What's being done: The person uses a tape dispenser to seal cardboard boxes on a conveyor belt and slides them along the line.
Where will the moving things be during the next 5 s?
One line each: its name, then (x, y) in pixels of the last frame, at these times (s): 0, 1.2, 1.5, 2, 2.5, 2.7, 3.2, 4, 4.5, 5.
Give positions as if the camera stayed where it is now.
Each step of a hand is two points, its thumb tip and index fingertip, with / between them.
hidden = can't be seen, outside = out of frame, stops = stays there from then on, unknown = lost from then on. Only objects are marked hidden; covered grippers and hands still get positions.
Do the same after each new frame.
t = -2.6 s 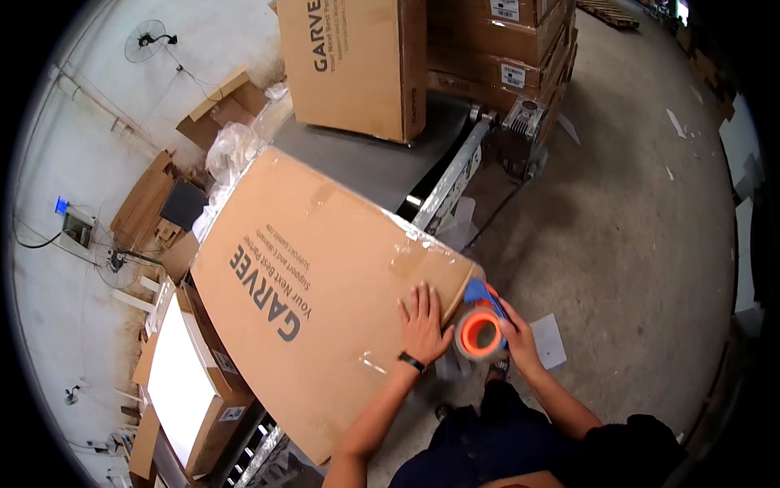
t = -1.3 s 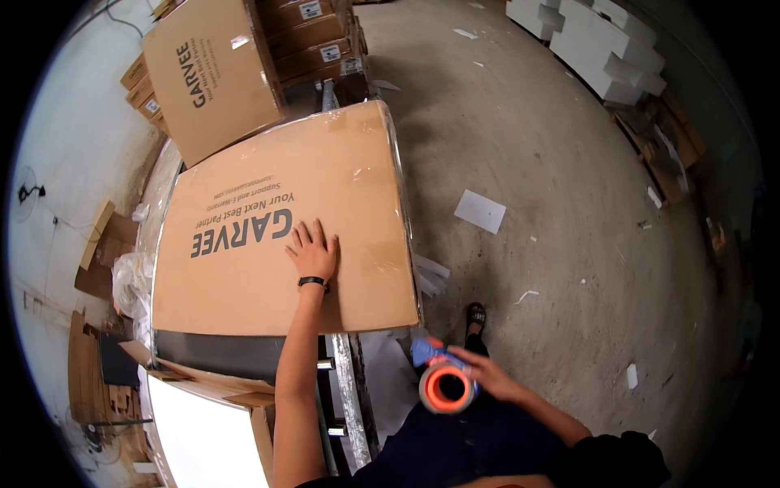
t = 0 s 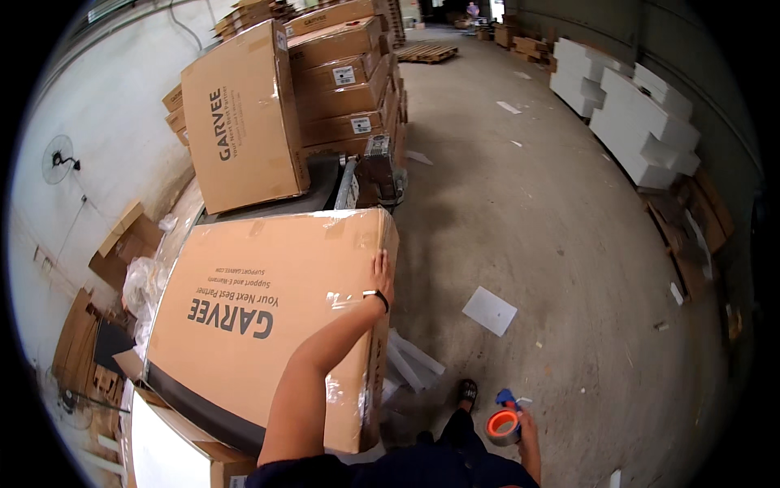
large GARVEE cardboard box: (266, 311) (261, 306) (260, 299) (266, 316) (259, 323) (267, 312) (263, 322) (264, 325) (232, 275) (240, 291)
blue and orange tape dispenser: (505, 420) (488, 228) (450, 181) (372, 196) (372, 184) (379, 180) (364, 205) (359, 218) (228, 190) (221, 207)
left hand: (388, 281)/(387, 260) (331, 227)/(324, 224) (332, 391)/(317, 412) (331, 434)/(313, 454) (328, 457)/(328, 442) (354, 434)/(351, 446) (372, 449)/(383, 466) (301, 476)/(303, 486) (362, 350)/(373, 379) (397, 352)/(410, 374)
right hand: (518, 415)/(519, 408) (500, 215)/(492, 224) (460, 165)/(447, 176) (386, 180)/(374, 192) (387, 171)/(374, 183) (392, 167)/(380, 179) (374, 191)/(363, 205) (373, 200)/(355, 214) (235, 177)/(229, 190) (219, 193)/(220, 208)

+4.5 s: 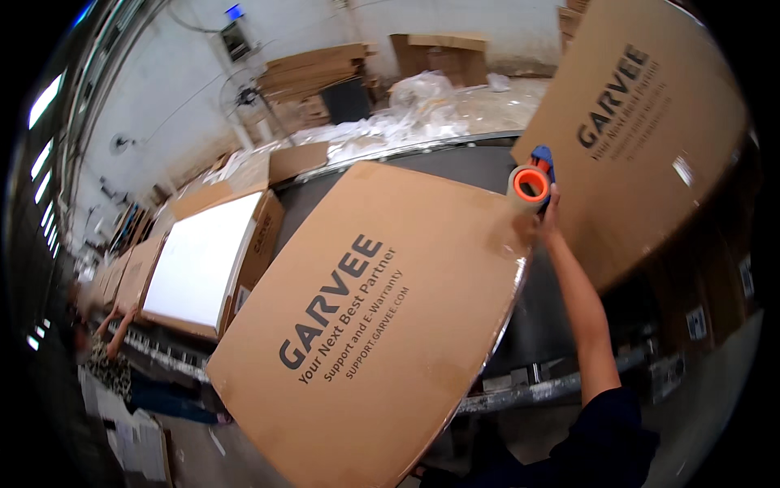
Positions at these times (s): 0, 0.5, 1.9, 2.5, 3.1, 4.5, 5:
large GARVEE cardboard box: (366, 317) (370, 316) (343, 332) (366, 318) (374, 331) (364, 359) (377, 340)
blue and orange tape dispenser: (533, 181) (511, 175) (392, 164) (376, 175) (403, 180) (508, 191) (621, 401)
left hand: (312, 480)/(296, 479) outside (284, 469)/(304, 466) (303, 470)/(314, 467) (307, 465)/(315, 461) (280, 442)/(293, 435) (276, 418)/(294, 413)
right hand: (555, 183)/(536, 179) (526, 162)/(513, 171) (407, 154)/(407, 148) (376, 178)/(382, 162) (403, 185)/(411, 165) (516, 197)/(531, 184) (639, 410)/(646, 398)

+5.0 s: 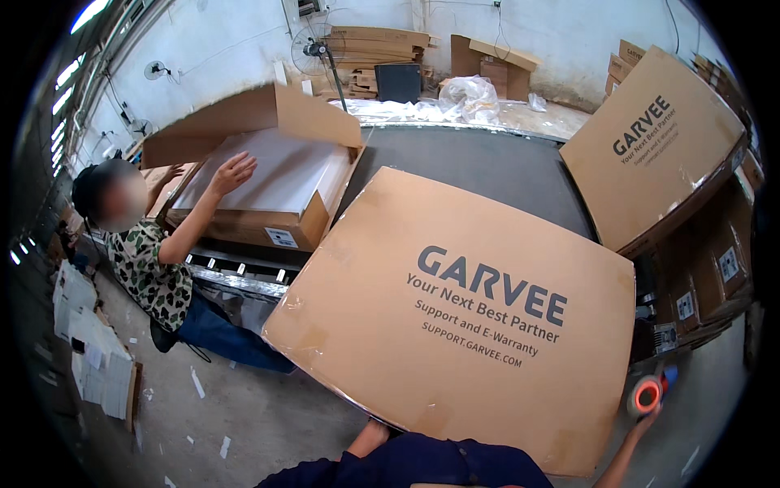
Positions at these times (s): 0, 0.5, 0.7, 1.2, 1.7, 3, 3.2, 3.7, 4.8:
large GARVEE cardboard box: (469, 311) (467, 310) (470, 308) (459, 307) (471, 308) (469, 315) (478, 308) (469, 315) (493, 288)
blue and orange tape dispenser: (648, 393) hidden hidden hidden hidden (548, 363) stops
left hand: (332, 390)/(351, 385) (359, 365)/(379, 358) (328, 351)/(345, 342) (306, 336)/(322, 324) (309, 331)/(321, 319) (267, 284)/(255, 275) (269, 283)/(255, 283) (297, 305)/(298, 296) (361, 281)/(345, 272)

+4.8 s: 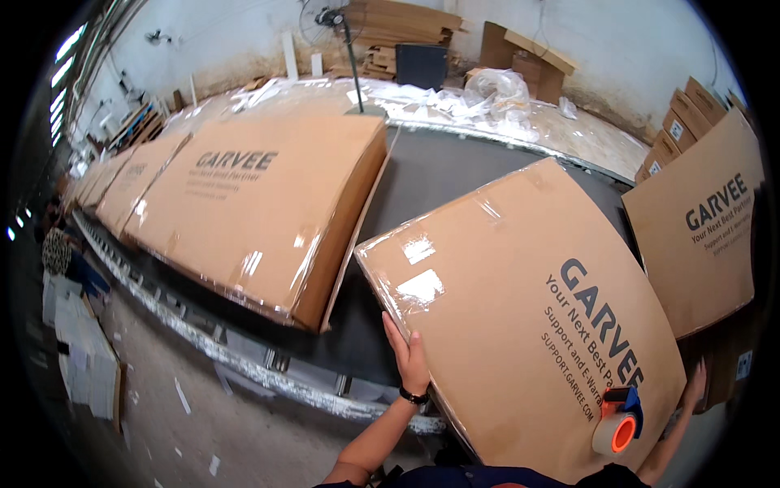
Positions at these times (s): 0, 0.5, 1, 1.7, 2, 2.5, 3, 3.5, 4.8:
large GARVEE cardboard box: (542, 329) (562, 314) (582, 308) (582, 309) (594, 341) stops
blue and orange tape dispenser: (619, 425) (619, 425) (619, 425) (593, 391) outside outside outside outside outside
left hand: (412, 336)/(387, 317) (450, 233)/(429, 216) (505, 273)/(476, 237) (533, 332)/(539, 301) (467, 483)/(506, 457) outside (543, 462)/(574, 454) (546, 466)/(574, 453) (550, 467)/(574, 454)
right hand: (699, 361)/(701, 352) (610, 472)/(604, 463) outside/(587, 482) (587, 399)/(583, 400) outside outside outside outside outside

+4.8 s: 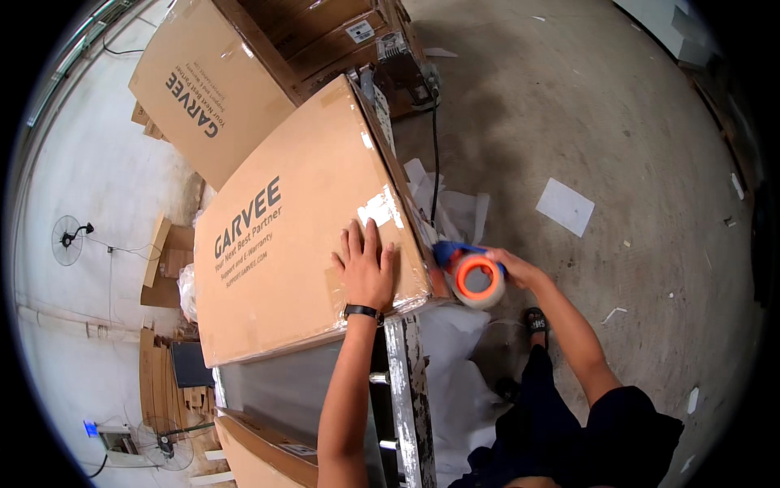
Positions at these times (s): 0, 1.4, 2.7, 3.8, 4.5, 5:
large GARVEE cardboard box: (299, 232) (290, 250) (296, 240) stops
blue and orange tape dispenser: (473, 272) (295, 137) (493, 204) (388, 126) (388, 124) (422, 140)
left hand: (389, 246)/(369, 221) (437, 269)/(382, 295) (436, 204)/(371, 213) (397, 167)/(351, 172) (400, 168)/(353, 171) (388, 174)/(346, 173)
right hand: (484, 254)/(469, 256) (326, 124)/(254, 89) (488, 200)/(474, 194) (388, 115)/(365, 108) (395, 111)/(366, 112) (440, 126)/(409, 127)

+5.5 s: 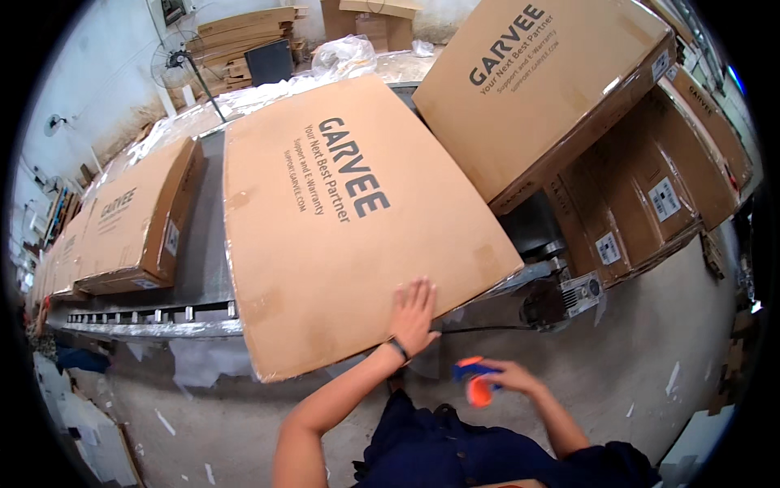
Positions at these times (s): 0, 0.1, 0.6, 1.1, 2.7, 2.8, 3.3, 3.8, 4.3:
blue and orange tape dispenser: (477, 379) (528, 315) (493, 244) (461, 316) (482, 333) (504, 327) (544, 252) (502, 263) (474, 322)
left hand: (437, 328)/(429, 282) (461, 307)/(454, 263) (474, 309)/(464, 268) (469, 306)/(463, 262) (505, 290)/(488, 250) (504, 293)/(491, 254) (496, 242)/(484, 240) (497, 227)/(489, 226) (495, 226)/(489, 227)
right hand: (482, 378)/(481, 364) (541, 316)/(540, 291) (492, 243)/(497, 232) (457, 331)/(466, 315) (477, 337)/(457, 327) (510, 328)/(490, 319) (564, 256)/(552, 255) (512, 253)/(490, 253) (475, 324)/(461, 310)

